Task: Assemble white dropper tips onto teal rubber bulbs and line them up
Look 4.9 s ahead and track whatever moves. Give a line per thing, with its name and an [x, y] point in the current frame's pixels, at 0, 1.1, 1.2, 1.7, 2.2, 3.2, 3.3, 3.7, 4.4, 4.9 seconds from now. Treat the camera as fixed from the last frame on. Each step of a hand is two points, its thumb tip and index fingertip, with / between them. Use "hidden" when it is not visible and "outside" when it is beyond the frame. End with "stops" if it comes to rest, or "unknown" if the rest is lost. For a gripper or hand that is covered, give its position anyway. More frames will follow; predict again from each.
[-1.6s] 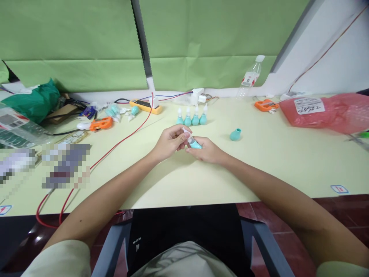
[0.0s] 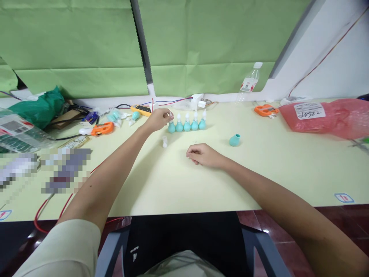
left hand: [173, 118]/[171, 119] [172, 130]/[170, 124] [172, 131]/[170, 126] [173, 131]/[166, 129] [174, 131]/[168, 129] [169, 146]/[172, 137] [170, 146]/[173, 137] [168, 146]/[171, 134] [168, 146]/[173, 141] [176, 143]/[183, 140]
right hand: [189, 156]/[189, 159] [189, 156]/[189, 159] [189, 156]/[189, 160] [189, 157]/[189, 160] [189, 157]/[189, 160] [202, 144]/[201, 142] [198, 147]/[198, 145] [199, 146]/[198, 147] [201, 147]/[197, 148] [197, 145]/[195, 146]

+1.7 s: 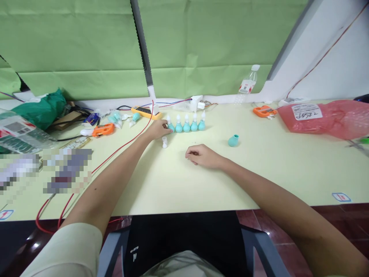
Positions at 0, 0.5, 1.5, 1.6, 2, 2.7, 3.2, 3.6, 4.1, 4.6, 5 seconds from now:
clear dropper cap: hidden hidden hidden hidden hidden hidden [179, 143] [184, 144] stops
left hand: [173, 132]/[166, 130] [173, 132]/[168, 130] [169, 147]/[172, 138] [170, 146]/[173, 137] [168, 147]/[171, 135] [168, 146]/[173, 142] [175, 144]/[183, 141] [184, 147]/[184, 144] [187, 150]/[188, 147] stops
right hand: [189, 157]/[188, 160] [189, 157]/[188, 161] [201, 144]/[200, 143] [198, 147]/[198, 145] [198, 146]/[197, 148] [200, 148]/[196, 149] [197, 146]/[194, 147] [194, 147]/[193, 146] [193, 148]/[191, 149] [192, 148]/[189, 149] [190, 148]/[190, 150]

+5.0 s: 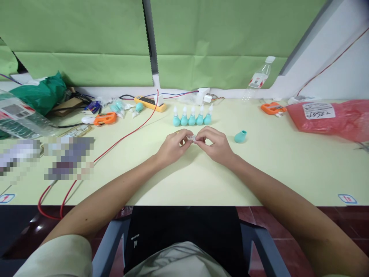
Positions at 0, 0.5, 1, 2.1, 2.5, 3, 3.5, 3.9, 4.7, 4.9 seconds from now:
left hand: [191, 141]/[193, 138] [192, 141]/[193, 139] [192, 141]/[193, 139] [189, 141]/[194, 138] [191, 143]/[196, 139] [194, 145]/[199, 143] [199, 145]/[197, 136] [199, 146]/[196, 139] stops
right hand: [197, 141]/[196, 143] [198, 140]/[198, 136] [199, 140]/[195, 141] [197, 139]/[197, 141] [196, 139]/[196, 133] [197, 142]/[197, 140] [200, 144]/[198, 136] stops

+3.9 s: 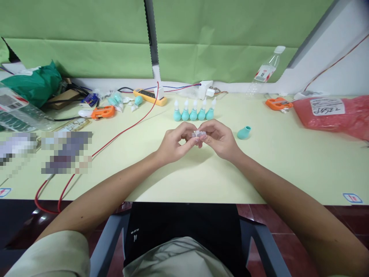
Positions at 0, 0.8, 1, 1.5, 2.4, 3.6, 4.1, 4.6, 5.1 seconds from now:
clear dropper cap: [200, 134] [198, 136] [198, 134] [198, 135] [199, 133] [200, 131] [199, 133] [197, 134] [213, 124]
left hand: [201, 141]/[198, 134] [200, 143]/[200, 136] [200, 142]/[199, 134] [200, 143]/[199, 135] [201, 142]/[197, 132] [201, 139]/[199, 131] [200, 137]/[197, 132] [197, 137]/[194, 135] [171, 126]/[176, 120]
right hand: [203, 138]/[201, 133] [202, 136]/[200, 135] [201, 136]/[200, 132] [201, 137]/[200, 134] [202, 136]/[199, 132] [201, 137]/[198, 130] [201, 137]/[195, 130] [199, 139]/[193, 132] [212, 126]/[209, 122]

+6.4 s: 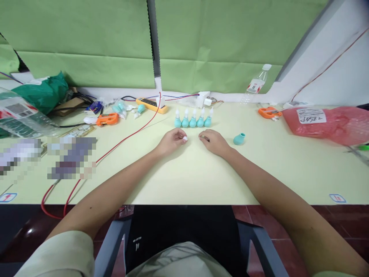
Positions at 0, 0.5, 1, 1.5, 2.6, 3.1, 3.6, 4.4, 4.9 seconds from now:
white dropper tip base: [184, 138] [192, 143] [193, 145] [193, 145] [193, 145] [193, 147] [194, 149] [196, 144] [193, 140]
left hand: [190, 141]/[186, 137] [194, 144]/[192, 141] [195, 146]/[194, 143] [195, 146]/[194, 144] [195, 146]/[194, 143] [195, 148]/[194, 145] [197, 150]/[195, 148] [197, 145]/[197, 142] [196, 141]/[195, 138]
right hand: [203, 138]/[200, 139] [196, 142]/[196, 142] [197, 146]/[197, 146] [198, 146]/[197, 147] [199, 145]/[197, 149] [195, 147]/[198, 148] [194, 150]/[198, 148] [197, 144]/[201, 144] [200, 145]/[197, 141]

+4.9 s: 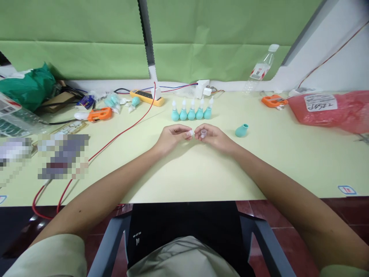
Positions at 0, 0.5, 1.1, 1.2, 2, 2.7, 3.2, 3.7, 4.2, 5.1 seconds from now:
teal rubber bulb: [242, 131] [242, 131] [242, 131] [242, 131] [242, 131] [241, 129] [196, 133] [200, 131] [202, 132] [204, 136]
clear dropper cap: [203, 133] [199, 131] [199, 134] [198, 135] [194, 135] [184, 128] [184, 131] [185, 128] [185, 127] [188, 133]
left hand: [194, 134]/[193, 131] [194, 135]/[191, 132] [195, 137]/[191, 138] [194, 138]/[191, 139] [195, 133]/[191, 135] [188, 126]/[187, 128] [185, 124]/[183, 127] [187, 122]/[183, 125] [189, 127]/[187, 126] [191, 134]/[190, 132]
right hand: [199, 139]/[196, 134] [197, 136]/[195, 132] [197, 137]/[195, 136] [197, 138]/[195, 136] [193, 137]/[191, 135] [234, 131]/[238, 126] [193, 134]/[190, 129] [193, 134]/[194, 130] [195, 135]/[192, 128] [195, 138]/[192, 135]

